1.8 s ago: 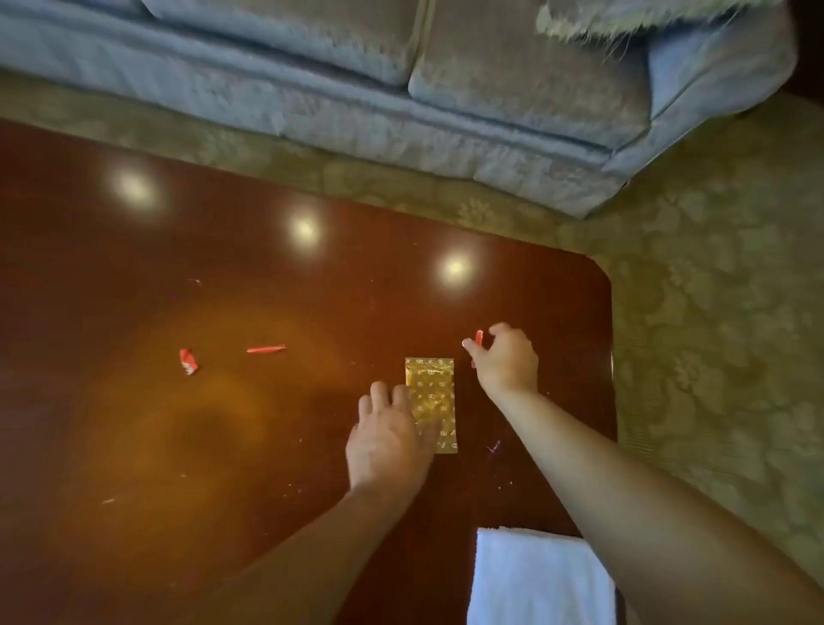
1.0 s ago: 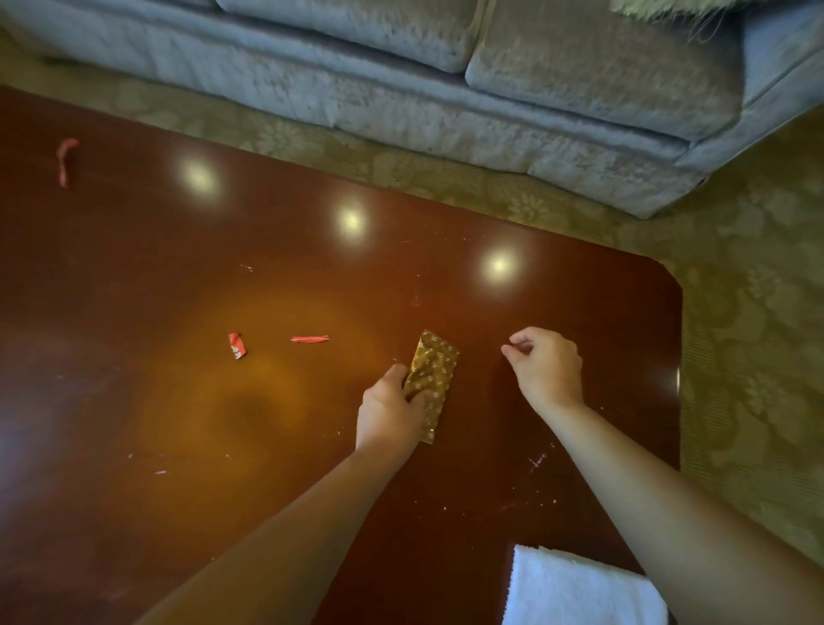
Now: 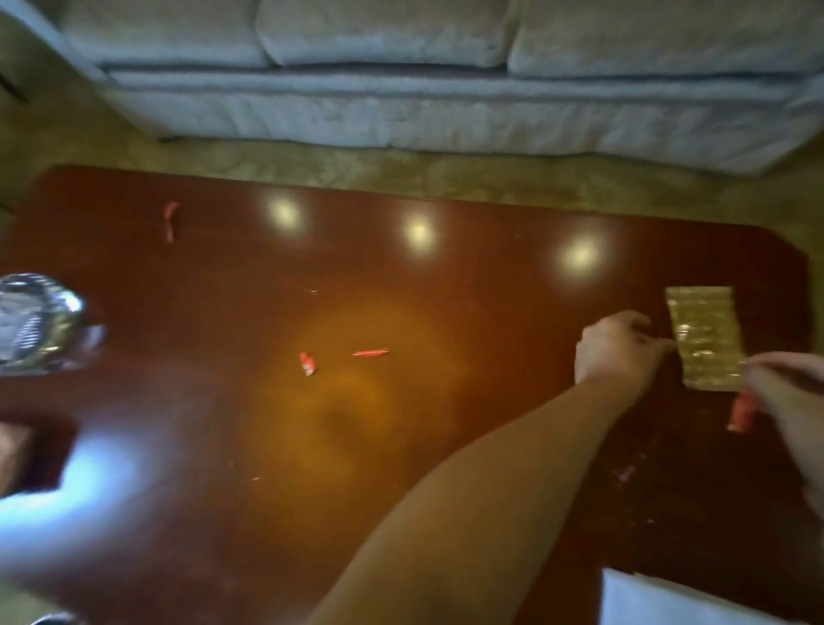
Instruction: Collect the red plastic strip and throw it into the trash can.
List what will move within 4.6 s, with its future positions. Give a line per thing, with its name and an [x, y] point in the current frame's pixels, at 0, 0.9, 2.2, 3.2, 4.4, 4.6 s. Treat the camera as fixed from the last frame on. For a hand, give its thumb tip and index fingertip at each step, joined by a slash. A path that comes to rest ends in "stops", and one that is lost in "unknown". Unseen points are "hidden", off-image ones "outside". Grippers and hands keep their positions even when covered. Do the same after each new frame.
red plastic strip: [743, 410] [377, 380] [288, 368] [171, 369] outside outside
short crumpled red plastic strip: [308, 363] [316, 354] [291, 338] [185, 348] [17, 414] outside
thin straight red plastic strip: [371, 352] [365, 350] [288, 335] [174, 334] outside outside
curved red plastic strip: [170, 220] [170, 220] [170, 220] [170, 220] [9, 409] outside
right hand: [750, 368]/[742, 365] [364, 346]/[365, 339] [298, 345]/[288, 337] [230, 279]/[238, 269] outside outside

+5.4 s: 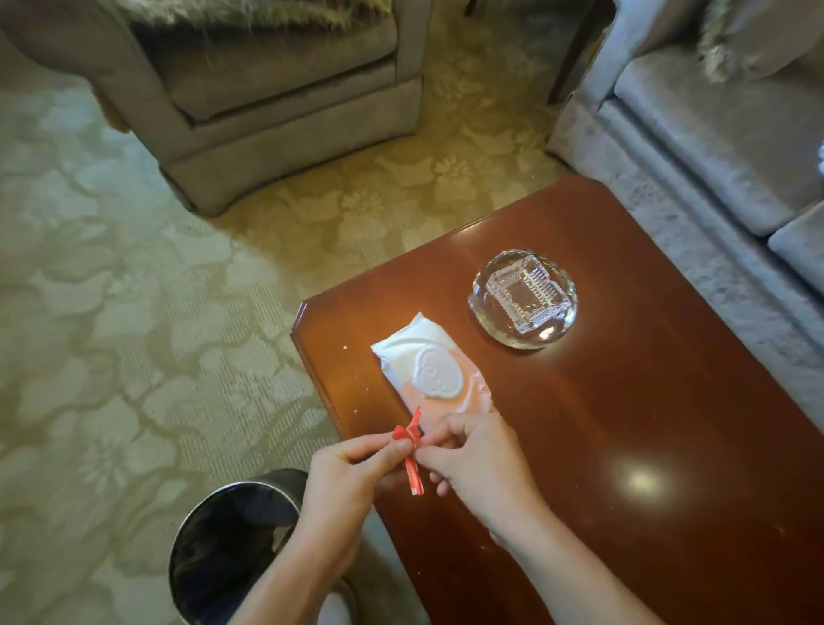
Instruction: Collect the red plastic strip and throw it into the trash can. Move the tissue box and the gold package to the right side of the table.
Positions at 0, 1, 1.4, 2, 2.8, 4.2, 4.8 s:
pink and white tissue pack: [433, 374] [433, 374] [433, 374] [433, 374] [433, 374] outside outside
red plastic strip: [413, 474] [241, 579] hidden hidden hidden hidden hidden
short crumpled red plastic strip: [400, 434] [377, 458] [386, 456] [328, 500] hidden hidden hidden
thin straight red plastic strip: [416, 420] [220, 560] hidden hidden hidden hidden hidden
curved red plastic strip: [413, 437] [245, 552] hidden hidden hidden hidden hidden
left hand: [410, 444]/[413, 435] [226, 572]/[226, 573] [266, 553]/[270, 544] [333, 502]/[333, 491] [217, 588]/[213, 574] outside outside
right hand: [409, 443]/[415, 449] [307, 527]/[299, 527] [398, 443]/[398, 443] [342, 496]/[340, 502] [430, 477]/[440, 455] outside outside

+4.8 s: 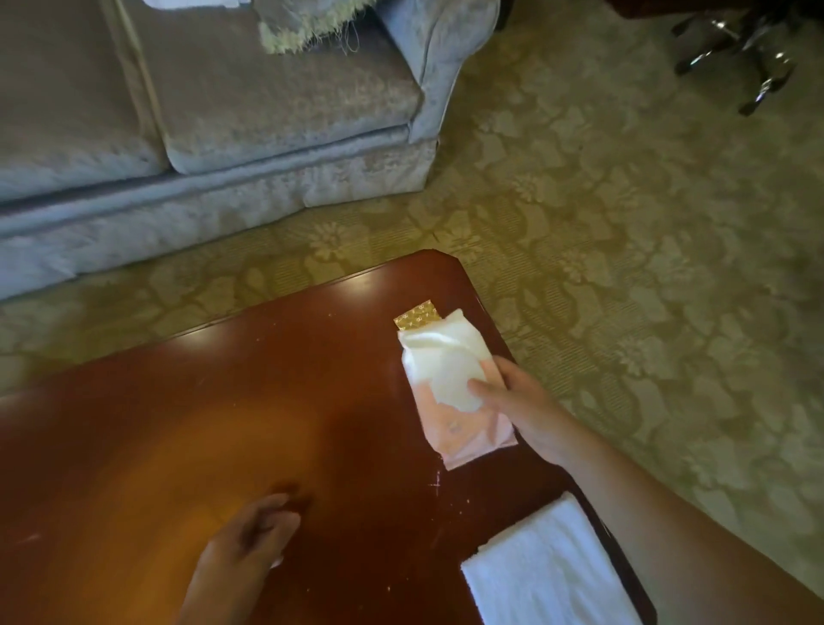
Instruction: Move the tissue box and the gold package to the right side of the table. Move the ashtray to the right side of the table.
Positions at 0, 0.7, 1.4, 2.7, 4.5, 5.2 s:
gold foil package: [418, 317] [432, 345] [456, 312] hidden [453, 316] [453, 316]
pink and white tissue pack: [456, 389] [318, 403] [402, 319] stops
round glass ashtray: hidden hidden hidden outside [75, 503] [206, 388]
square glass ashtray: hidden hidden hidden outside [326, 364] [331, 353]
left hand: [293, 521]/[288, 503] [317, 383]/[309, 377] [350, 332]/[329, 327] outside [60, 544]/[61, 555] [182, 417]/[158, 431]
right hand: [466, 385]/[462, 367] [426, 344]/[441, 342] [461, 308]/[461, 297] outside [365, 378]/[355, 368] [364, 360]/[360, 353]

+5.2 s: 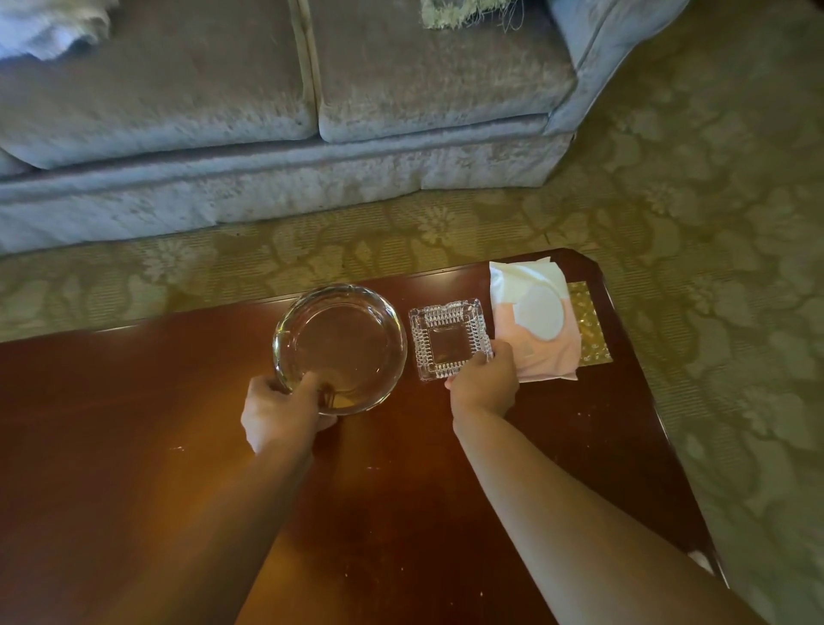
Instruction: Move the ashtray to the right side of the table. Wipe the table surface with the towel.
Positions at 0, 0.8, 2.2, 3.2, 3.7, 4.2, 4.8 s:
round glass ashtray: [340, 349] [335, 383] [435, 355] stops
square glass ashtray: [451, 339] [446, 344] [440, 354] stops
folded white towel: [699, 562] [699, 562] [699, 562] outside outside [615, 450] outside
left hand: [314, 372]/[293, 381] [305, 409]/[282, 410] [370, 406]/[378, 396] outside outside/[625, 580] [623, 452]/[602, 405] outside/[385, 589]
right hand: [487, 353]/[481, 345] [478, 359]/[471, 376] [477, 361]/[474, 382] outside outside/[675, 586] [656, 455]/[645, 408] outside/[439, 576]

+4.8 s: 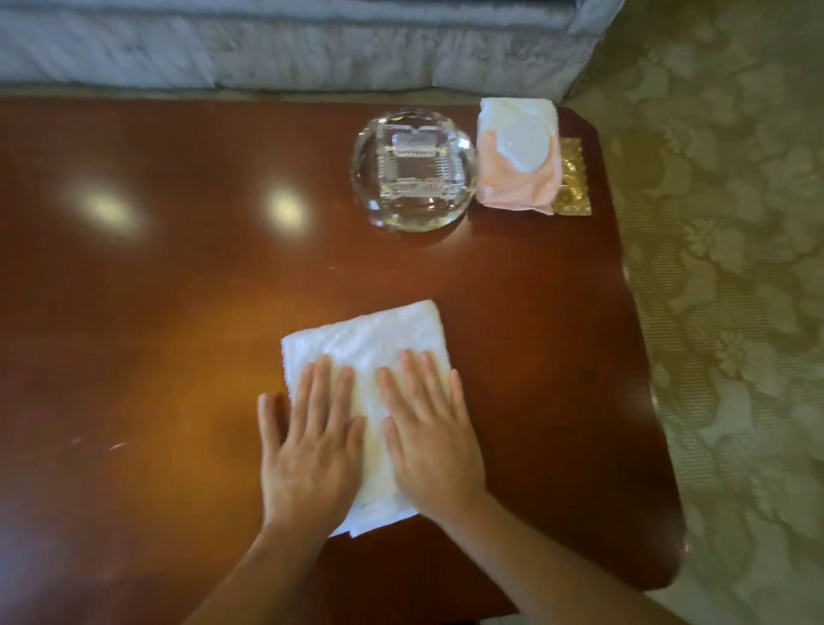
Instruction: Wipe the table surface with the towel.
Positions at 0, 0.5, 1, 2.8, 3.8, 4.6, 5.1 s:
folded white towel: [371, 415] [321, 449] [447, 474] hidden hidden outside [302, 505]
left hand: [350, 421]/[336, 373] [323, 431]/[308, 384] [444, 459]/[425, 408] unknown
right hand: [389, 416]/[389, 369] [350, 420]/[355, 368] [489, 459]/[486, 405] unknown

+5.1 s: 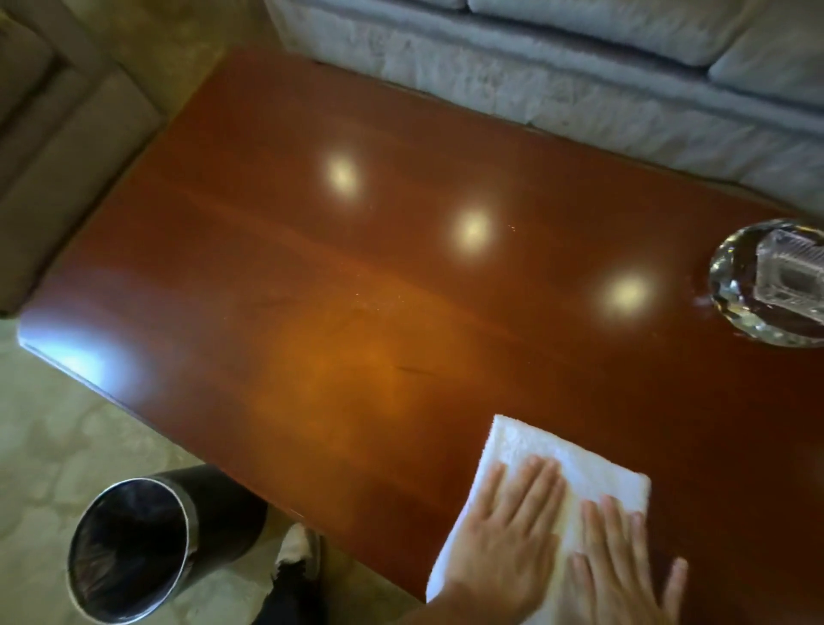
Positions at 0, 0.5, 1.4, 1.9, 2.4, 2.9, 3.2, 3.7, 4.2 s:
folded white towel: [547, 528] [536, 437] [96, 281] [157, 321] [388, 358] [664, 509] [743, 574] outside outside
left hand: [538, 536]/[537, 480] [529, 418]/[542, 376] [84, 262]/[96, 237] [155, 315]/[154, 283] [389, 345]/[387, 308] [688, 500]/[677, 447] [750, 536]/[771, 496] [771, 502]/[806, 460] outside
right hand: [581, 541]/[588, 486] [552, 439]/[581, 408] [97, 266]/[119, 234] [177, 318]/[190, 281] [415, 361]/[429, 322] [710, 536]/[732, 489] [767, 590]/[799, 564] [804, 527]/outside outside

